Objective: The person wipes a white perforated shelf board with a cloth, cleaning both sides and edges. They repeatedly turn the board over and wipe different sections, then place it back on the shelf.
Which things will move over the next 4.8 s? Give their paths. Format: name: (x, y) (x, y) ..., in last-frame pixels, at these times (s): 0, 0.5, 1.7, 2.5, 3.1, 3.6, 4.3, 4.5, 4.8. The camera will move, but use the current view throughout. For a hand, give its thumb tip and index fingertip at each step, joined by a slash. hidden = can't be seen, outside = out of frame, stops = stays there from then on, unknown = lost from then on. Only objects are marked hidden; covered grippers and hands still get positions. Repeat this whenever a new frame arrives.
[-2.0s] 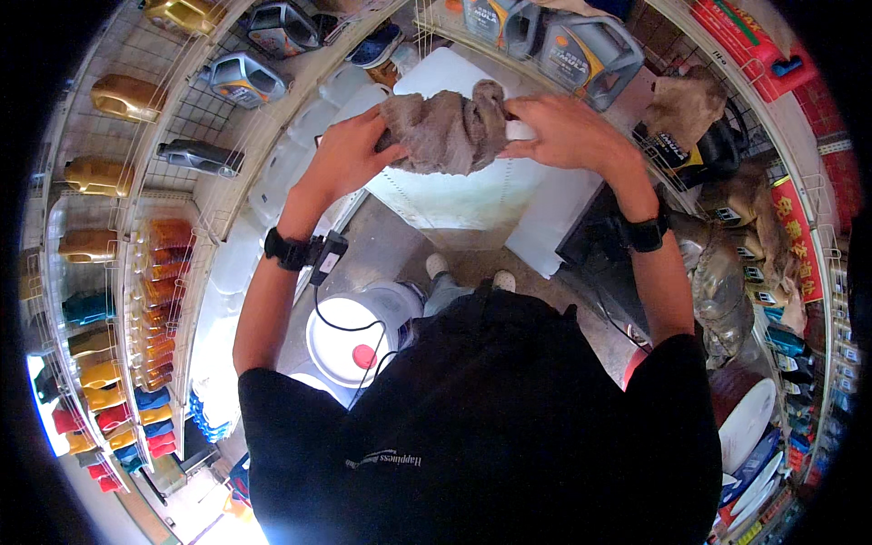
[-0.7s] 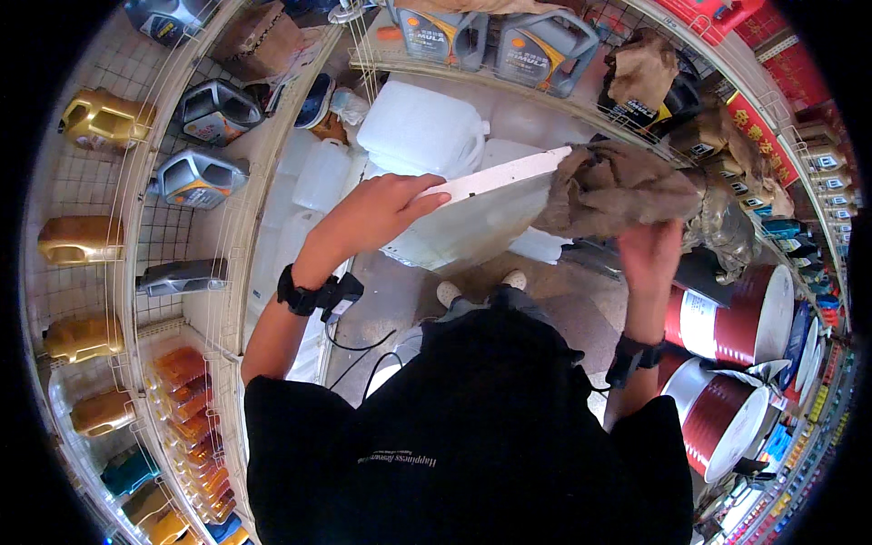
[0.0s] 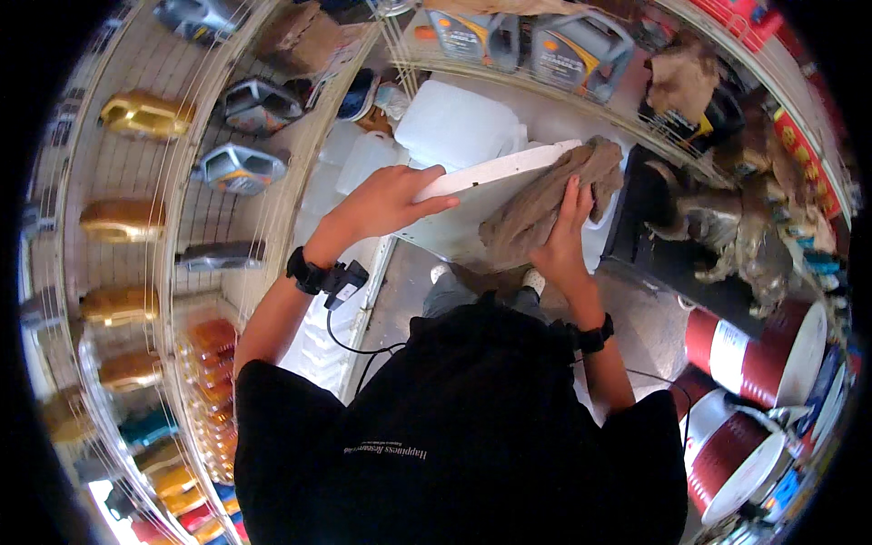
white perforated shelf board: (470, 215) (477, 181) (474, 183) (486, 190) (506, 197) (498, 193) (513, 186) (484, 189) (504, 194)
gray-brown cleaning cloth: (545, 202) (531, 214) (575, 204) (570, 210) (499, 251) (527, 239) (489, 220) (487, 246) (488, 228)
left hand: (454, 207)/(436, 193) (464, 182)/(458, 158) (444, 164)/(444, 160) (441, 175)/(447, 164) (442, 183)/(450, 160) (454, 185)/(453, 162) (487, 162)/(472, 151) (469, 156)/(460, 145) (497, 169)/(480, 164)
right hand: (525, 237)/(568, 179) (528, 196)/(572, 202) (532, 178)/(574, 172) (534, 184)/(577, 181) (502, 233)/(499, 225) (478, 222)/(507, 215) (420, 207)/(448, 193) (440, 241)/(465, 233) (430, 221)/(480, 210)

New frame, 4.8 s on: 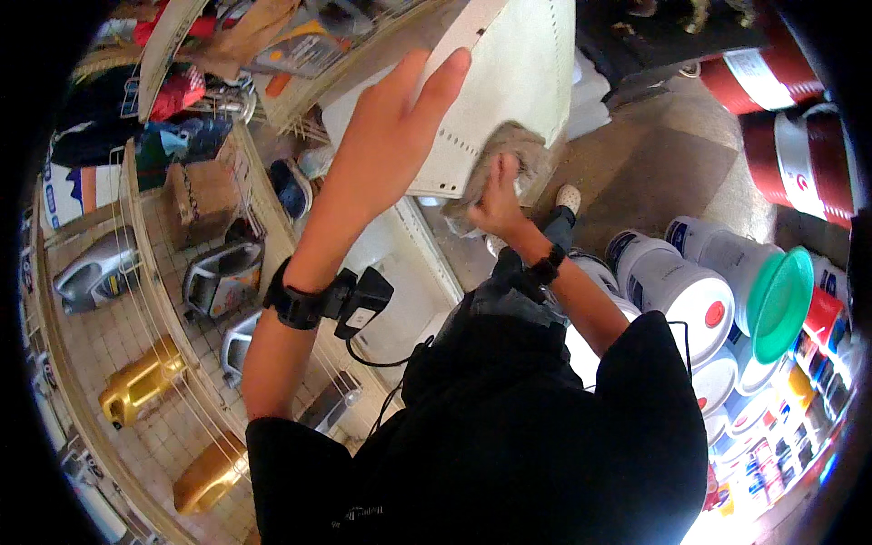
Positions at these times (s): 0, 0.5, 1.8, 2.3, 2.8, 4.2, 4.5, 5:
white perforated shelf board: (497, 84) (471, 94) (435, 102) (442, 85) (447, 85) (484, 41) (434, 76) (456, 33)
gray-brown cleaning cloth: (507, 161) (551, 88) (541, 166) (512, 124) (547, 149) (458, 155) (499, 153) (447, 100)
left hand: (461, 61)/(436, 89) (402, 106)/(397, 100) (307, 143)/(301, 157) (355, 151)/(356, 145) (316, 137)/(329, 135) (453, 136)/(441, 102) (417, 148)/(401, 133) (429, 134)/(417, 116)
right hand: (453, 210)/(482, 154) (495, 67)/(521, 33) (515, 164)/(527, 154) (487, 123)/(511, 90) (516, 164)/(519, 161) (468, 109)/(475, 113) (561, 61)/(532, 39) (488, 118)/(450, 80)

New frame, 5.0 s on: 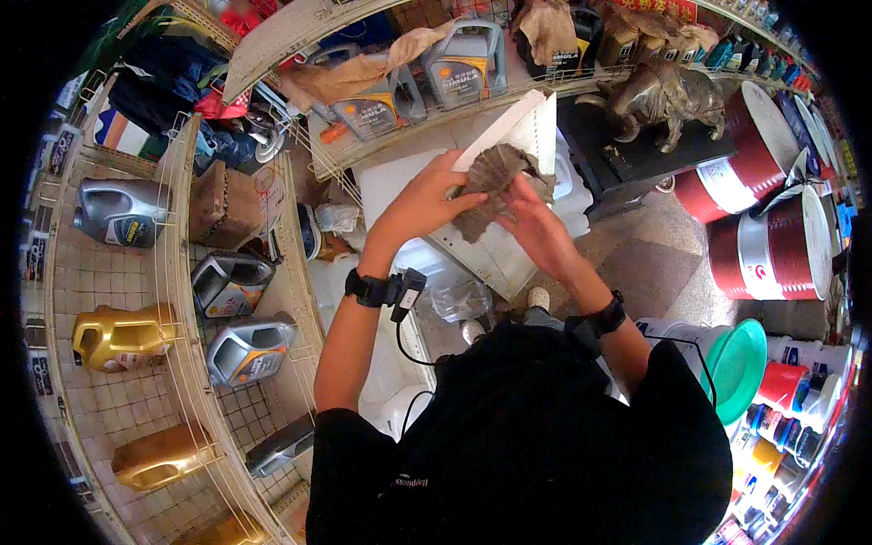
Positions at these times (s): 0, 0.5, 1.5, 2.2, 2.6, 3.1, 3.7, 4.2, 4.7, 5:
white perforated shelf board: (515, 143) (500, 159) (543, 163) (583, 279) (591, 191) (569, 222) (517, 185) (485, 208) (474, 208) (493, 188)
gray-brown cleaning cloth: (499, 184) (484, 201) (539, 231) (583, 247) (615, 260) (518, 198) (520, 243) (510, 296) (523, 280) (497, 285)
left hand: (484, 202)/(474, 190) (471, 186)/(460, 183) (534, 214)/(536, 175) (663, 346)/(673, 307) (587, 266)/(597, 201) (502, 190)/(488, 144) (506, 217)/(459, 176) (446, 244)/(374, 206) (442, 238)/(359, 192) (465, 219)/(408, 178)
right hand: (523, 200)/(501, 172) (487, 226)/(501, 206) (525, 199)/(523, 191) (689, 325)/(682, 312) (584, 267)/(582, 247) (486, 204)/(479, 177) (510, 261)/(508, 254) (501, 295)/(501, 293) (501, 293)/(499, 293) (487, 292)/(485, 289)

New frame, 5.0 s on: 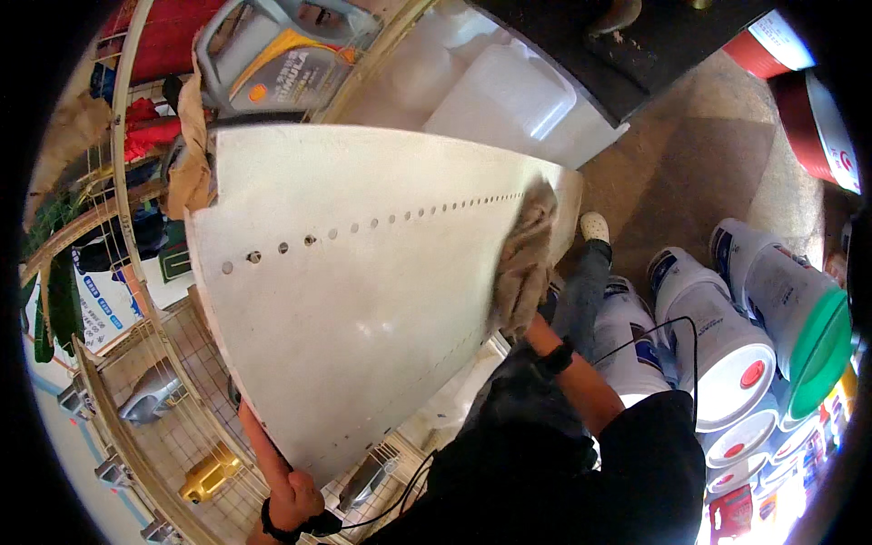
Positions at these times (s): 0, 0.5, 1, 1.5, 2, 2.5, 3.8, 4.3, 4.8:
white perforated shelf board: (381, 266) (381, 265) (400, 314) (371, 375) (374, 356) (372, 359) (382, 310) (404, 238) (344, 284)
gray-brown cleaning cloth: (525, 259) (559, 231) (407, 266) (513, 286) (509, 275) (533, 249) (528, 198) (473, 323) (461, 333)
left hand: (294, 473)/(242, 396) (240, 441)/(213, 398) (259, 384)/(224, 306) (250, 389)/(227, 309) (235, 347)/(215, 274) (230, 347)/(219, 252) (209, 310)/(210, 217) (235, 266)/(223, 166) (235, 322)/(236, 237)
right hand: (513, 274)/(511, 268) (525, 270)/(524, 265) (436, 311)/(433, 294) (483, 271)/(482, 263) (481, 282)/(476, 276) (508, 275)/(501, 253) (472, 254)/(469, 234) (498, 286)/(482, 278) (442, 323)/(429, 294)

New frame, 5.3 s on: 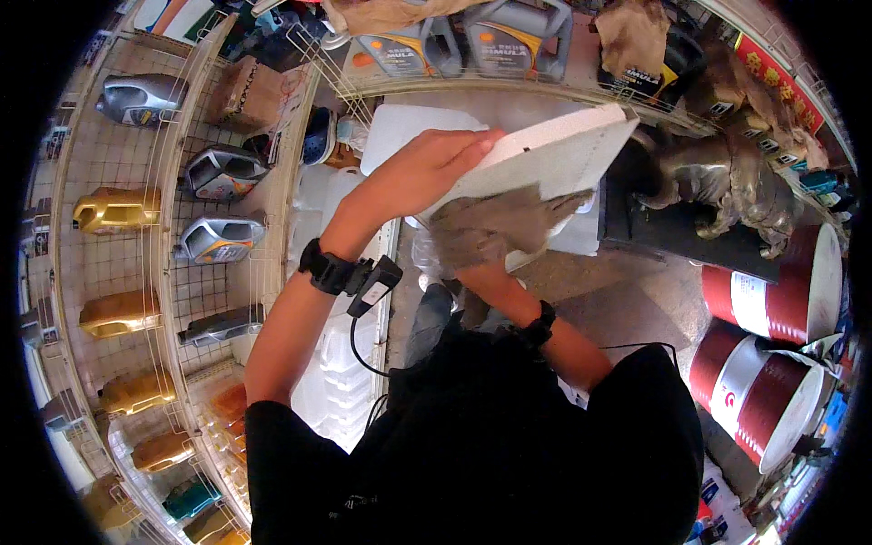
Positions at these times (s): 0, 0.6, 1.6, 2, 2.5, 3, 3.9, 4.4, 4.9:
white perforated shelf board: (531, 170) (563, 174) (513, 208) (501, 217) (499, 208) (468, 228) (307, 270) (292, 263) (305, 275)
gray-brown cleaning cloth: (493, 226) (502, 211) (597, 152) (578, 157) (613, 153) (610, 179) (476, 238) (405, 231) (419, 251)
left hand: (488, 144)/(499, 137) (502, 134)/(511, 131) (503, 169)/(507, 146) (488, 175)/(489, 150) (464, 184)/(466, 157) (445, 215)/(448, 180) (268, 272)/(274, 261) (247, 250)/(251, 238) (272, 234)/(282, 247)
right hand: (451, 235)/(454, 212) (489, 205)/(486, 184) (569, 168)/(573, 136) (562, 183)/(562, 152) (612, 165)/(618, 138) (624, 154)/(615, 141) (466, 199)/(462, 197) (394, 229)/(393, 231) (414, 257)/(410, 257)

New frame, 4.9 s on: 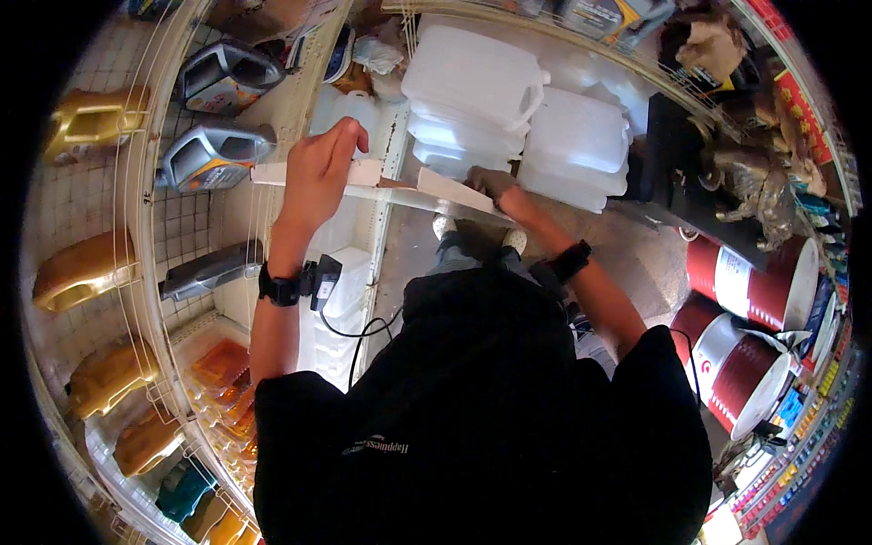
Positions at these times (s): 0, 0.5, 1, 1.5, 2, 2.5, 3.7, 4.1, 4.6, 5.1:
white perforated shelf board: (395, 191) (499, 228) (524, 277) (523, 272) (530, 250) (531, 264) (479, 209) (483, 244) (546, 247) (677, 293)
gray-brown cleaning cloth: (490, 183) (568, 192) (556, 245) (567, 255) (627, 214) (551, 238) (618, 246) (662, 292) (734, 347) (782, 353)
left hand: (355, 128)/(357, 151) (494, 175)/(480, 183) (498, 289)/(490, 295) (514, 302)/(501, 304) (514, 281)/(498, 293) (507, 263)/(497, 274) (113, 83)/(140, 98) (180, 138)/(198, 156) (319, 123)/(324, 107) (473, 159)/(476, 136)
right hand: (484, 187)/(477, 188) (570, 194)/(556, 184) (565, 238)/(553, 234) (589, 257)/(570, 242) (622, 240)/(632, 216) (557, 239)/(545, 223) (600, 242)/(605, 240) (663, 285)/(661, 280) (759, 357)/(759, 349) (803, 349)/(802, 355)

